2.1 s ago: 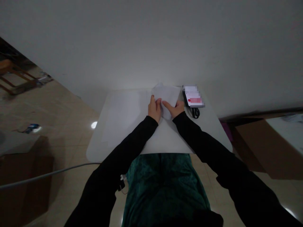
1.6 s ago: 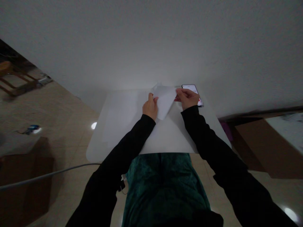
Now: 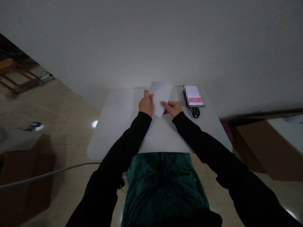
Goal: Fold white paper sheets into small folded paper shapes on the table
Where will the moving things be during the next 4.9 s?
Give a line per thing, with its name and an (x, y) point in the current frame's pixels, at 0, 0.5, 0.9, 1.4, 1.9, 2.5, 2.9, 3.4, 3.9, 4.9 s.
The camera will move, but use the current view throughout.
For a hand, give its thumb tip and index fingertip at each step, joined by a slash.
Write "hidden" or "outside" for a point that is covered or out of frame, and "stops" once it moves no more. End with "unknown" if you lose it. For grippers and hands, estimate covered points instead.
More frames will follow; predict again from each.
folded white paper sheet: (160, 98) (156, 96) (154, 94) (152, 93) (158, 96) (157, 105) (158, 107) (159, 109) (160, 110) (158, 97)
left hand: (151, 94)/(150, 92) (150, 92)/(147, 90) (147, 91)/(144, 90) (145, 89)/(142, 88) (154, 91)/(154, 92) (159, 97)/(154, 103) (159, 99)/(157, 103) (160, 101)/(157, 105) (162, 102)/(158, 106) (154, 92)/(154, 96)
right hand: (160, 101)/(162, 106) (159, 103)/(159, 110) (155, 103)/(157, 110) (157, 105)/(162, 118) (162, 100)/(170, 113) (165, 100)/(173, 110) (167, 99)/(175, 109) (169, 97)/(175, 107) (172, 93)/(178, 104) (167, 102)/(165, 100)

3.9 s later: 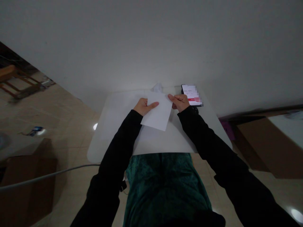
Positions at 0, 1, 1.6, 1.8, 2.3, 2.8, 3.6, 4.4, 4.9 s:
folded white paper sheet: (158, 111) (155, 99) (156, 101) (156, 99) (162, 105) (168, 105) (168, 106) stops
left hand: (159, 104)/(156, 108) (152, 94)/(152, 98) (156, 108)/(155, 96) (158, 109)/(157, 102) (159, 102)/(158, 101) (165, 102)/(160, 98) (162, 99)/(159, 94) (163, 101)/(160, 99) (163, 100)/(160, 99)
right hand: (169, 95)/(176, 105) (164, 103)/(162, 101) (166, 109)/(163, 103) (165, 103)/(166, 104) (166, 97)/(167, 99) (166, 96)/(169, 96) stops

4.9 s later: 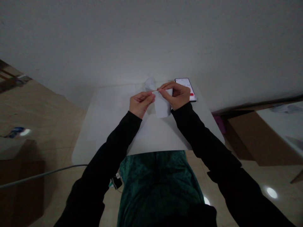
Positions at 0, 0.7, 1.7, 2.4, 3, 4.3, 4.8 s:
folded white paper sheet: (162, 103) (162, 104) (158, 103) (159, 105) (156, 103) (153, 98) (148, 95)
left hand: (154, 96)/(152, 95) (156, 95)/(151, 92) (151, 94)/(149, 91) (155, 97)/(153, 93) (154, 96)/(151, 90) (152, 93)/(150, 102) (147, 92)/(141, 103)
right hand: (159, 90)/(161, 93) (157, 91)/(160, 93) (161, 88)/(160, 89) (161, 89)/(161, 91) (159, 91)/(160, 95) (158, 93)/(158, 101) (153, 95)/(153, 103)

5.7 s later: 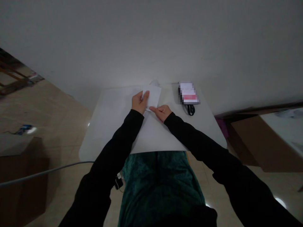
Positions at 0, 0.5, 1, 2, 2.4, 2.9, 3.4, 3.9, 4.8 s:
folded white paper sheet: (151, 98) (154, 101) (154, 104) (156, 92) (154, 94) (156, 95) (154, 101) (162, 90) (161, 107)
left hand: (151, 91)/(148, 99) (155, 94)/(153, 100) (156, 98)/(155, 101) (158, 96)/(154, 106) (150, 92)/(147, 95) (151, 91)/(150, 97) (150, 93)/(151, 93) (159, 102)/(159, 95) (150, 99)/(151, 101)
right hand: (150, 106)/(160, 118) (157, 99)/(162, 112) (161, 95)/(167, 107) (157, 98)/(156, 110) (157, 98)/(160, 113) (159, 97)/(158, 113) (156, 102)/(158, 100) (164, 94)/(166, 94) (165, 109)/(165, 104)

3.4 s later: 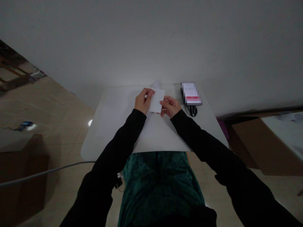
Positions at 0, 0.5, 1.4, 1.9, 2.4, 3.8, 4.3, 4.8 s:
folded white paper sheet: (157, 101) (165, 90) (164, 106) (163, 124) (163, 128) (164, 124) stops
left hand: (153, 92)/(154, 92) (162, 102)/(162, 94) (154, 99)/(155, 100) (152, 123)/(154, 118) (158, 136)/(160, 135) (159, 136)/(165, 131) stops
right hand: (160, 101)/(161, 100) (167, 93)/(169, 94) (167, 109)/(168, 103) (173, 126)/(166, 127) (174, 139)/(168, 133) (168, 124)/(172, 127) stops

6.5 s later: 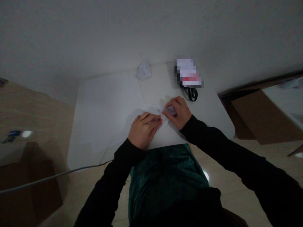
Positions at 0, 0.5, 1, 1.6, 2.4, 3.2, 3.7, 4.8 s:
left hand: (161, 126)/(162, 123) (161, 124)/(161, 123) (159, 128)/(162, 123) (155, 133)/(163, 122) (159, 133)/(162, 123) (159, 130)/(161, 123) (156, 130)/(155, 133) (158, 130)/(160, 128)
right hand: (164, 112)/(166, 111) (171, 130)/(163, 125) (171, 130)/(164, 125) (165, 136)/(156, 130) (165, 115)/(168, 116) (165, 114)/(168, 117) (164, 115)/(167, 117) (162, 115)/(166, 117)

